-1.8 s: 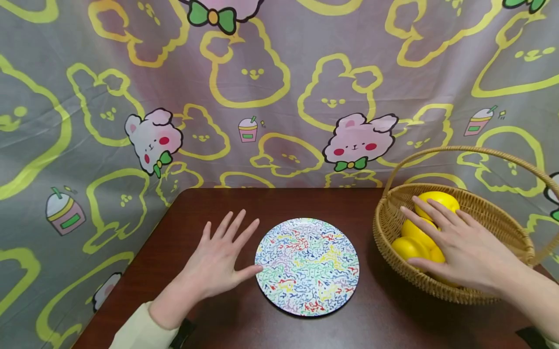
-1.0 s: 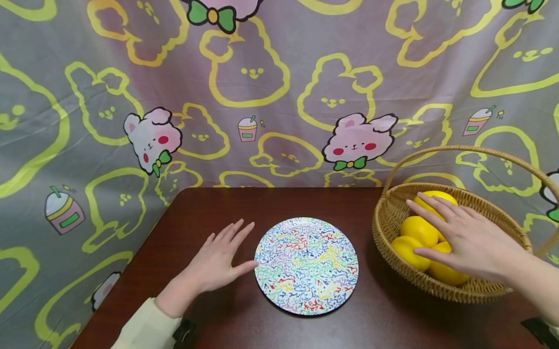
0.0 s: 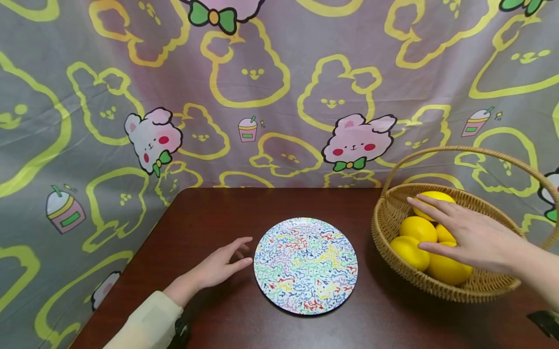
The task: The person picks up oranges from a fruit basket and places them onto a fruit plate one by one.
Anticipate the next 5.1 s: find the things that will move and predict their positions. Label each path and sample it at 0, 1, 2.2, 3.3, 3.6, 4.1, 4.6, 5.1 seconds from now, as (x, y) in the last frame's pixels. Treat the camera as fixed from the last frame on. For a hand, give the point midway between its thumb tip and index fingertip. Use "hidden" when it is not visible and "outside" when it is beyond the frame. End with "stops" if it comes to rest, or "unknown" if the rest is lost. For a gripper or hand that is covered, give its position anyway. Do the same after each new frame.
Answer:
left hand: (252, 251) (259, 257) stops
right hand: (415, 222) (421, 217) (421, 200) (428, 200) (429, 201) (427, 199) stops

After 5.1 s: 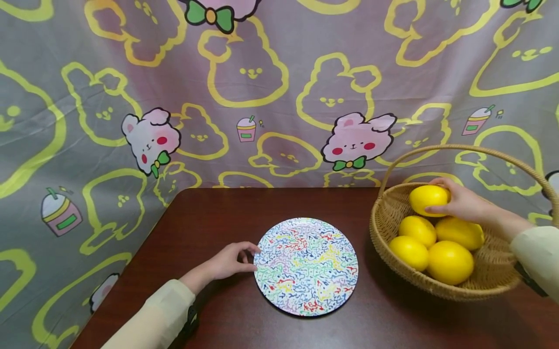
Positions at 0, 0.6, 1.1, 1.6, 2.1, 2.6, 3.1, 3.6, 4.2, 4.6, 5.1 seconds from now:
yellow-orange citrus fruit: (429, 200) (425, 197) (416, 194) (407, 192) (377, 196) (340, 200) (310, 204) (289, 209) (279, 226) (280, 230) (282, 232)
right hand: (427, 195) (426, 192) (415, 189) (406, 189) (376, 192) (338, 197) (308, 203) (288, 210) (279, 227) (280, 231) (280, 232)

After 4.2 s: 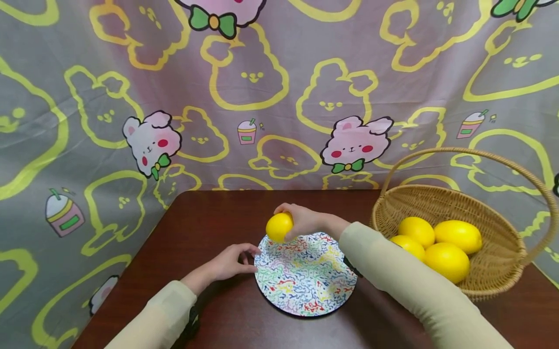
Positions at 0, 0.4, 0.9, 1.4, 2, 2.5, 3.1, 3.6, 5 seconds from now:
yellow-orange citrus fruit: (279, 227) (281, 231) (282, 233) (283, 233) (286, 236) (286, 239) (287, 242) (287, 248) (287, 248)
right hand: (280, 228) (280, 233) (280, 234) (281, 233) (280, 233) (279, 237) (278, 240) (277, 235) (311, 221)

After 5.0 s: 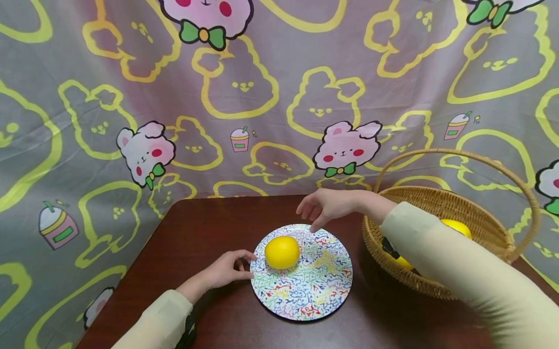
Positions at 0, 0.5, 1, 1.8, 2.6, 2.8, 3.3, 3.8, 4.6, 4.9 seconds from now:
yellow-orange citrus fruit: (399, 254) (399, 254) (399, 254) (399, 254) (399, 254) (399, 254) (399, 254) (395, 252) (398, 245) (399, 242)
right hand: (303, 224) (317, 232) (338, 229) (379, 223) (400, 237) (399, 243) (392, 252) (388, 255) (391, 250) (392, 245)

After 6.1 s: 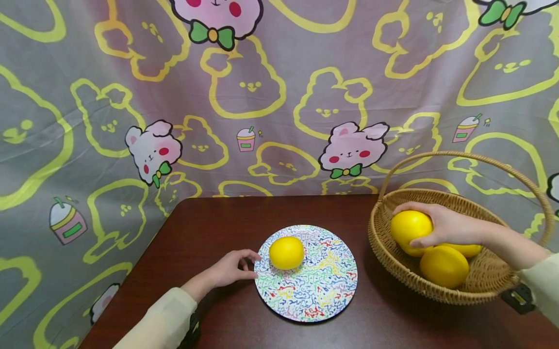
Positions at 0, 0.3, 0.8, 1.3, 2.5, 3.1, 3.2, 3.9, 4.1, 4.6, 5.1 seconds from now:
yellow-orange citrus fruit: (411, 229) (411, 225) (407, 222) (398, 220) (368, 223) (341, 229) (336, 230) (320, 235) (314, 237) (295, 266) (285, 280)
right hand: (402, 231) (401, 227) (396, 224) (388, 221) (361, 226) (334, 234) (330, 235) (314, 241) (308, 244) (287, 272) (277, 283)

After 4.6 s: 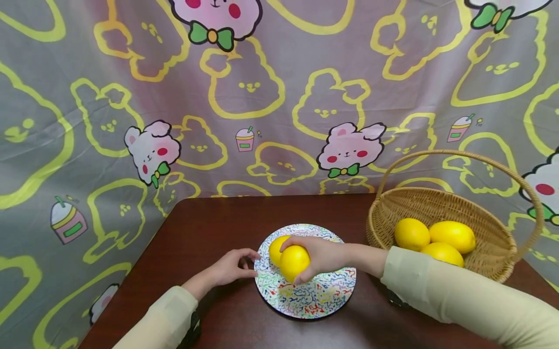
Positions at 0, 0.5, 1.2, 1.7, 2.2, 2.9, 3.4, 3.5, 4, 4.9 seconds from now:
yellow-orange citrus fruit: (295, 264) (286, 277) (280, 277) (287, 276) (281, 276) (285, 276) stops
right hand: (288, 270) (278, 280) (272, 278) (281, 277) (277, 277) (282, 277) (290, 272) (293, 271) (303, 265) (341, 237)

